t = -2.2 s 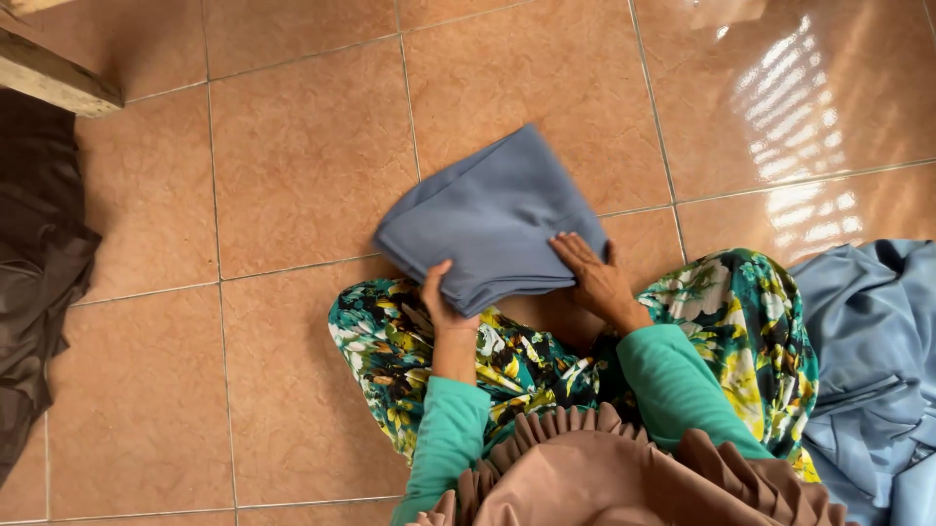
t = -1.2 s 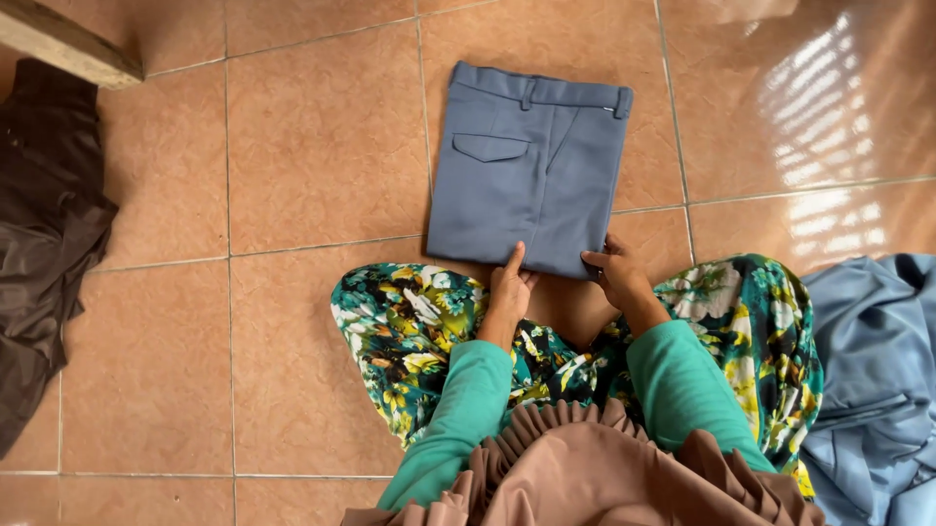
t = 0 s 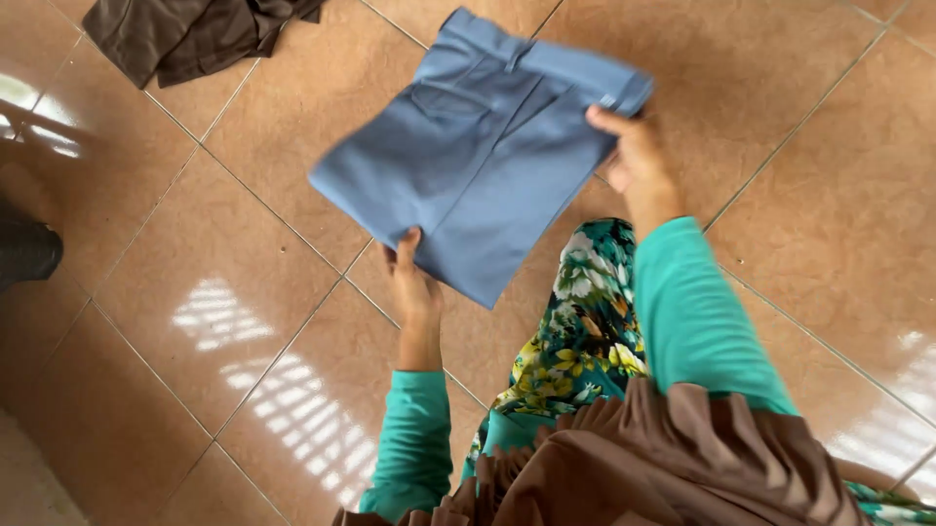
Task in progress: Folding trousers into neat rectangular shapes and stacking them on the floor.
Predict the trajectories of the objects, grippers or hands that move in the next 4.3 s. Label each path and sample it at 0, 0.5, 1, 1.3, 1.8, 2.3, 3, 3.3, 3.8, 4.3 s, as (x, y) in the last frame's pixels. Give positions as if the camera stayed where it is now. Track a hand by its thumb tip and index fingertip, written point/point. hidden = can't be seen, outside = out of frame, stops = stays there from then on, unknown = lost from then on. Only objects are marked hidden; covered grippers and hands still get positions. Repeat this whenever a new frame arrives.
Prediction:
blue trousers with flap pocket: (475, 153) (476, 176) (496, 191) stops
left hand: (417, 236)/(401, 218) (450, 272)/(403, 265) (591, 182)/(561, 144) (701, 196)/(684, 150) outside outside outside outside (861, 316)/(813, 263) (843, 232)/(854, 242)
right hand: (595, 122)/(615, 89) (574, 175)/(606, 147) (654, 187)/(688, 154) (745, 227)/(791, 200) outside outside outside outside outside outside

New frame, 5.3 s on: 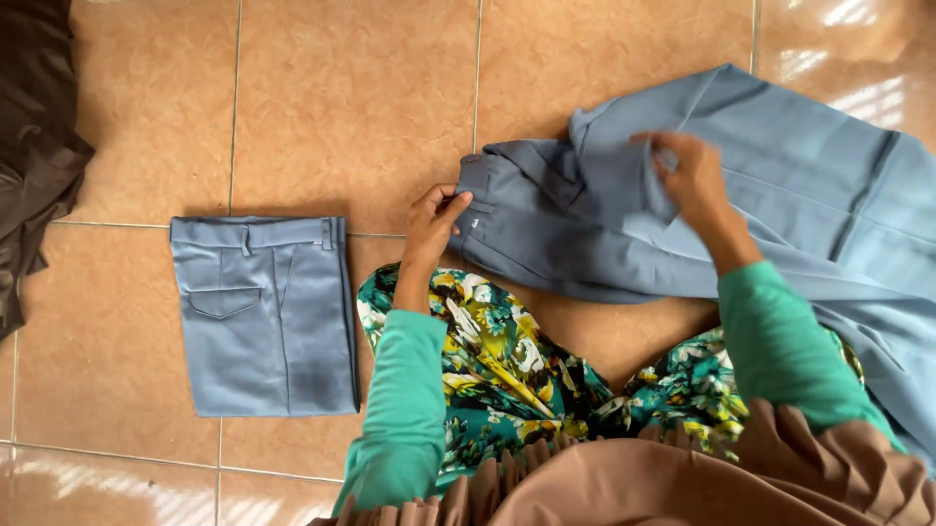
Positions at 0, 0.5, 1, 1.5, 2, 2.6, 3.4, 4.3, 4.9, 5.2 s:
blue trousers with curved pocket: (717, 197) (660, 212) (668, 217) (722, 151) (616, 168) (605, 165) (586, 126) (552, 165) (550, 166) (642, 174)
left hand: (469, 197)/(466, 196) (391, 224)/(393, 215) (424, 171)/(381, 158) (403, 38)/(350, 9) (353, 170)/(323, 170) (524, 138)/(507, 167) (343, 136)/(355, 142) (527, 233)/(531, 221) (523, 240)/(533, 212) (621, 262)/(642, 225)
right hand: (657, 156)/(645, 145) (464, 179)/(460, 180) (546, 251)/(547, 245) (849, 128)/(841, 116) (613, 240)/(616, 242) (644, 236)/(646, 237) (810, 217)/(787, 203) (753, 241)/(765, 240) (738, 213)/(756, 215) outside

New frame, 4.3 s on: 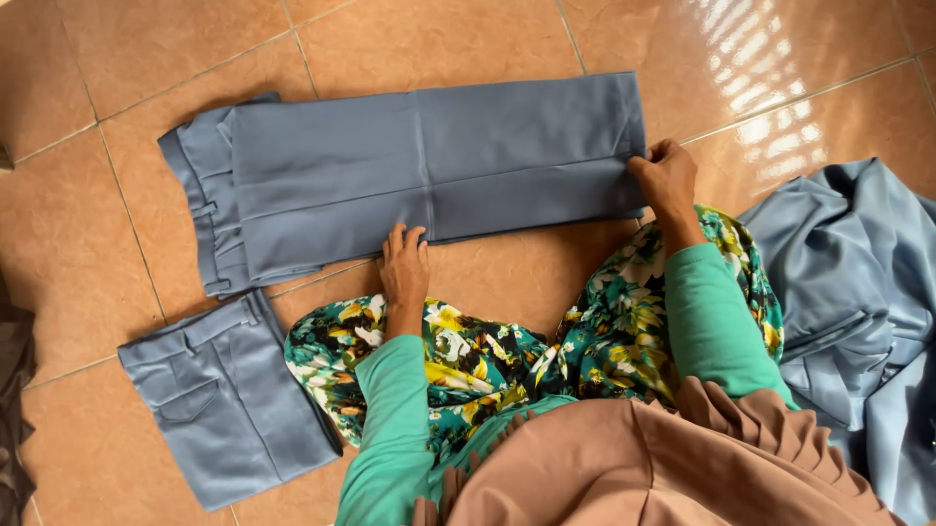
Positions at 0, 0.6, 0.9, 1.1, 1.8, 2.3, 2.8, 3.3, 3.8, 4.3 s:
blue trousers with curved pocket: (417, 172) (413, 175) (483, 155) (508, 149) (422, 172) (448, 172) (427, 193) (455, 178) (419, 206) (418, 155)
left hand: (423, 244)/(421, 232) (423, 251)/(420, 222) (514, 239)/(517, 197) (589, 227)/(602, 184) (436, 210)/(410, 193) (483, 238)/(477, 213) (574, 277)/(564, 264) (414, 242)/(367, 239) (391, 252)/(380, 251) (412, 172)/(425, 171)
right hand: (629, 168)/(641, 161) (597, 151)/(617, 145) (755, 68)/(730, 68) (804, 29)/(768, 27) (608, 161)/(633, 127) (633, 134)/(625, 118) (432, 222)/(437, 175) (501, 244)/(491, 199) (499, 281)/(462, 230) (474, 254)/(476, 246)

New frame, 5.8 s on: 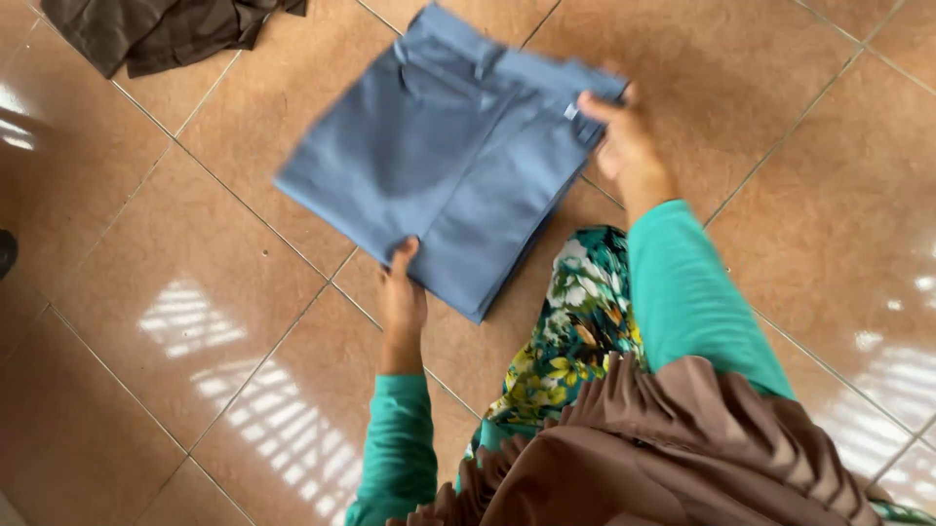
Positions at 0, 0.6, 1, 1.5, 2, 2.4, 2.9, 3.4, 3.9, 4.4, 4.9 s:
blue trousers with curved pocket: (453, 164) (441, 176) (464, 183) (635, 223) stops
left hand: (412, 248)/(408, 242) (423, 279)/(401, 275) (446, 244)/(412, 220) (576, 150)/(567, 110) (700, 196)/(702, 154) (815, 280)/(828, 239) (911, 496)/outside outside/(926, 480) outside (842, 373)/outside (932, 317)/outside
right hand: (585, 108)/(601, 76) (554, 173)/(577, 147) (571, 172)/(589, 144) (591, 174)/(618, 132) (719, 217)/(763, 190) (841, 308)/(898, 296) outside outside outside outside outside

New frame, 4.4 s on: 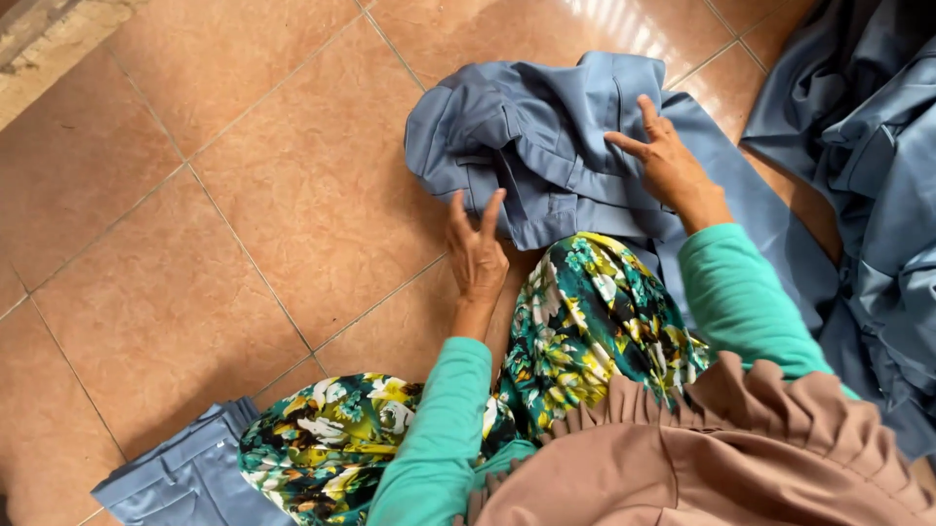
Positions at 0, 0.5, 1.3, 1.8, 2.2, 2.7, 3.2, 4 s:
blue trousers with belt loops: (600, 168) (577, 147) (484, 175) (488, 179) (490, 181) (495, 192) (493, 201) (457, 194)
left hand: (483, 237)/(493, 188) (400, 212)/(397, 206) (263, 244)/(267, 235) (300, 217)/(293, 239) (324, 216)/(329, 214) (353, 205)/(350, 216) (316, 182)/(325, 181) (300, 262)/(304, 283)
right hand: (660, 163)/(613, 135) (655, 54)/(649, 26) (454, 74)/(460, 68) unknown

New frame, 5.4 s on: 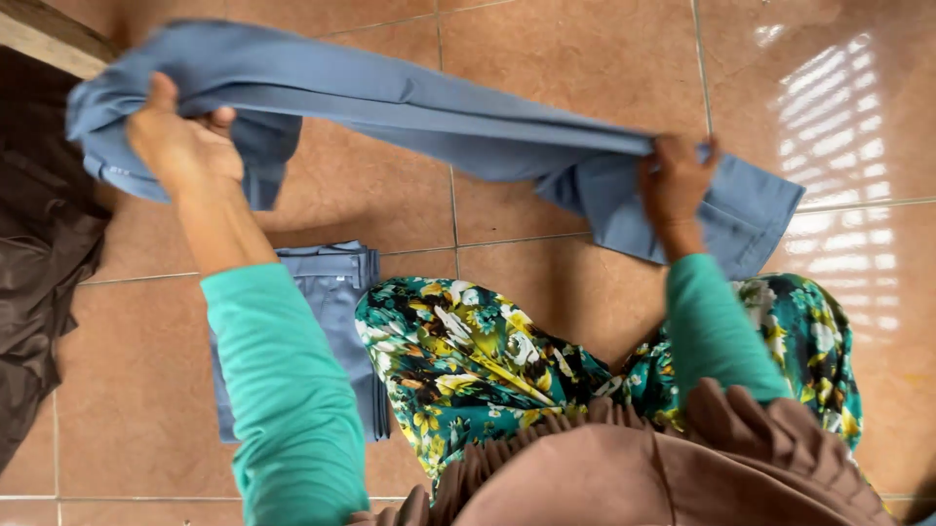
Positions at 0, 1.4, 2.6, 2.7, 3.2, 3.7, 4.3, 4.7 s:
blue trousers with belt loops: (409, 110) (464, 158) (457, 177) (462, 177) (563, 159) (641, 168) (562, 168) (642, 172)
left hand: (145, 81)/(158, 80) (412, 132)/(420, 149) (398, 228)/(354, 231) (404, 230)/(359, 224) (543, 221)/(538, 198) (715, 254)/(719, 236) (561, 227)/(554, 204) (507, 234)/(501, 219)
right hand: (647, 155)/(651, 149) (725, 112)/(751, 90) (701, 224)/(742, 218) (688, 227)/(732, 223) (878, 162)/(901, 141) (893, 79)/(923, 67) (726, 217)/(757, 201) (854, 134)/(866, 108)

